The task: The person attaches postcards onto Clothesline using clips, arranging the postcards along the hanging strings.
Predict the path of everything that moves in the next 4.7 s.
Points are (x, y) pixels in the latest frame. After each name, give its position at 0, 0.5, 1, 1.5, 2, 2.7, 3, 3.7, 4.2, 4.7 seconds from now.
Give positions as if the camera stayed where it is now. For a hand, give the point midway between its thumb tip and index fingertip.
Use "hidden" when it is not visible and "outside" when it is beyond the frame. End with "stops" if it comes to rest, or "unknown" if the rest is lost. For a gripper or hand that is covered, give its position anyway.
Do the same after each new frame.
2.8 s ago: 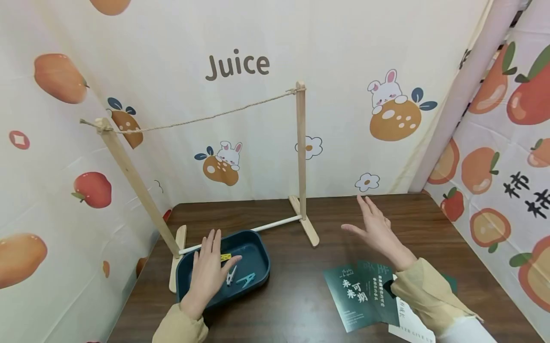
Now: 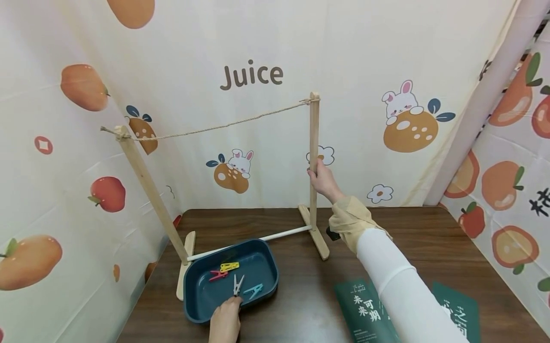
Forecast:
wooden clothesline rack with twine: (262, 239) (263, 239) (267, 238) (276, 238) (282, 238) (293, 238) (297, 238) (308, 238) (314, 238) (315, 238)
dark blue plastic tray: (231, 280) (232, 280) (235, 280) (241, 278) (248, 276) (258, 271) (262, 271) (273, 268) (279, 267) (280, 267)
grey clothespin: (237, 285) (238, 284) (241, 285) (247, 284) (253, 282) (263, 278) (267, 276) (278, 274) (283, 274) (286, 273)
teal clothespin: (253, 291) (253, 291) (256, 292) (262, 291) (268, 290) (277, 288) (281, 288) (292, 287) (296, 286) (298, 286)
left hand: (240, 313) (240, 313) (241, 315) (247, 314) (253, 311) (260, 307) (264, 305) (273, 302) (279, 301) (280, 301)
right hand: (310, 167) (315, 167) (321, 167) (332, 172) (341, 173) (360, 176) (365, 176) (382, 178) (390, 180) (390, 180)

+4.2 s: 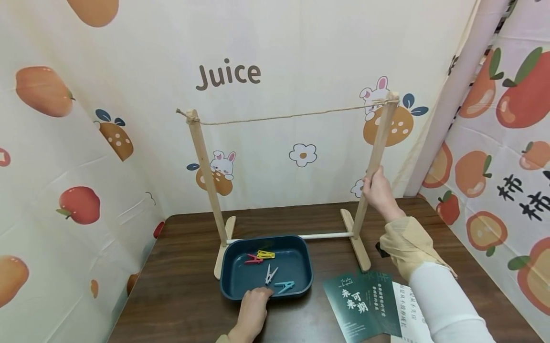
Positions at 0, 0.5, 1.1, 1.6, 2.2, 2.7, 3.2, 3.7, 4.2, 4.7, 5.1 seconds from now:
left hand: (268, 303) (269, 302) (276, 293) (270, 273) (273, 269) (275, 267) (277, 269) (277, 269) (275, 268) (272, 268) (270, 269)
right hand: (371, 174) (370, 175) (372, 185) (365, 213) (331, 245) (317, 262) (312, 269) (311, 270) (311, 271) (312, 269) (326, 276)

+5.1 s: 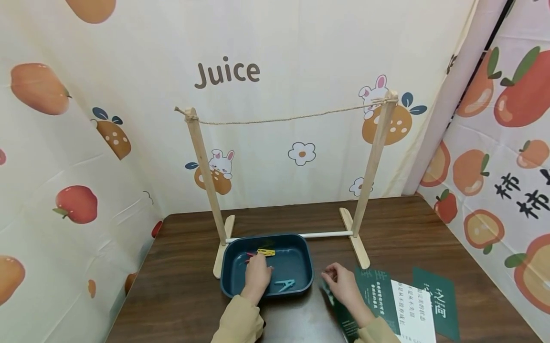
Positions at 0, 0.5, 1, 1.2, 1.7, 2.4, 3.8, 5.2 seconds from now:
grey clothespin: hidden (263, 265) (265, 263) (265, 263) (267, 262) (273, 258) (299, 210) (327, 146)
green postcard with large white 未来可期 lettering: (349, 304) (349, 304) (349, 304) (351, 304) (350, 304) (348, 305) (360, 284) (371, 222)
left hand: (269, 268) (268, 265) (270, 265) (270, 265) (273, 264) (279, 259) (305, 213) (336, 149)
right hand: (325, 275) (347, 289) (350, 297) (351, 301) (353, 301) (355, 301) (368, 271) (383, 209)

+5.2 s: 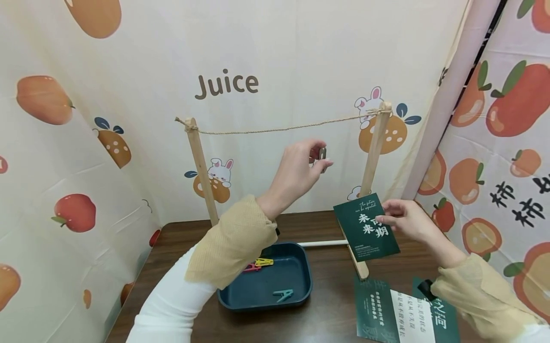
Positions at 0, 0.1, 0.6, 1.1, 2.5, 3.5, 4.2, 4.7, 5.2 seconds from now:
grey clothespin: (322, 153) (325, 151) (336, 134) (352, 119) (360, 103) (364, 106) (364, 115) stops
green postcard with large white 未来可期 lettering: (367, 228) (367, 223) (366, 208) (367, 188) (365, 157) (364, 152) stops
left hand: (332, 157) (335, 154) (346, 133) (362, 115) (367, 91) (370, 93) (369, 99) stops
right hand: (380, 216) (382, 213) (382, 197) (385, 177) (382, 147) (380, 141) stops

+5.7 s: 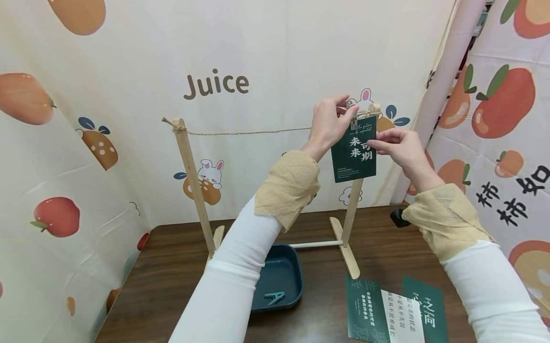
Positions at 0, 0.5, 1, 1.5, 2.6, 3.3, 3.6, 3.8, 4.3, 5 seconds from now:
left hand: (355, 100) (347, 100) (324, 106) (297, 138) (283, 204) (275, 245) (272, 259) (271, 269) (270, 285) (268, 299)
right hand: (374, 140) (379, 136) (386, 145) (367, 170) (318, 237) (304, 261) (301, 266) (299, 269) (300, 276) (300, 278)

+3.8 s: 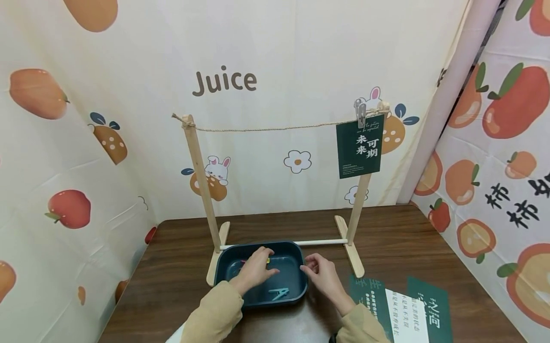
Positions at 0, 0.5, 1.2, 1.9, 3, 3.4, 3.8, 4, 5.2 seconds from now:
teal clothespin: (279, 293) (279, 293) (279, 293) (279, 293) (272, 276) stops
left hand: (276, 265) (274, 281) (273, 295) (272, 298) (270, 281) (269, 278) stops
right hand: (304, 266) (305, 273) (304, 275) (304, 275) (327, 280) (352, 290) (374, 302) (378, 305) (378, 313)

